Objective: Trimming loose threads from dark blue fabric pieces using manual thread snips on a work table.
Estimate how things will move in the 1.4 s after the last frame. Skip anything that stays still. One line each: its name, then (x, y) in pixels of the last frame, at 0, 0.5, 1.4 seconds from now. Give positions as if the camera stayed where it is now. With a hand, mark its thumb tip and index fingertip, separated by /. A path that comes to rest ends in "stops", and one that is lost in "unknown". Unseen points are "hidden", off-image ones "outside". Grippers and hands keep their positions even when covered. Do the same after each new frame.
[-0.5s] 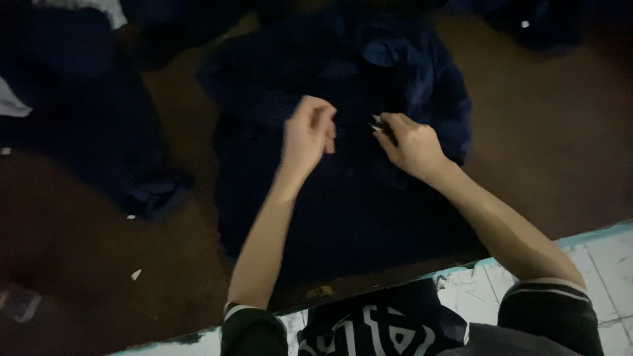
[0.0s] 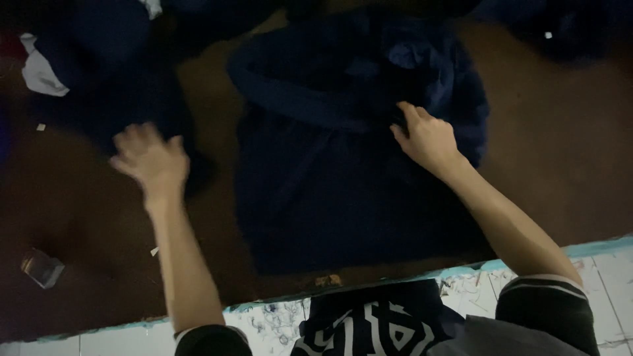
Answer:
dark blue garment: (358, 148) (359, 151) (358, 189)
left hand: (180, 138)/(153, 125) (281, 166)/(273, 171) (343, 250)/(351, 237)
right hand: (394, 129)/(398, 110) (345, 107)/(345, 94) (435, 255)/(437, 214)

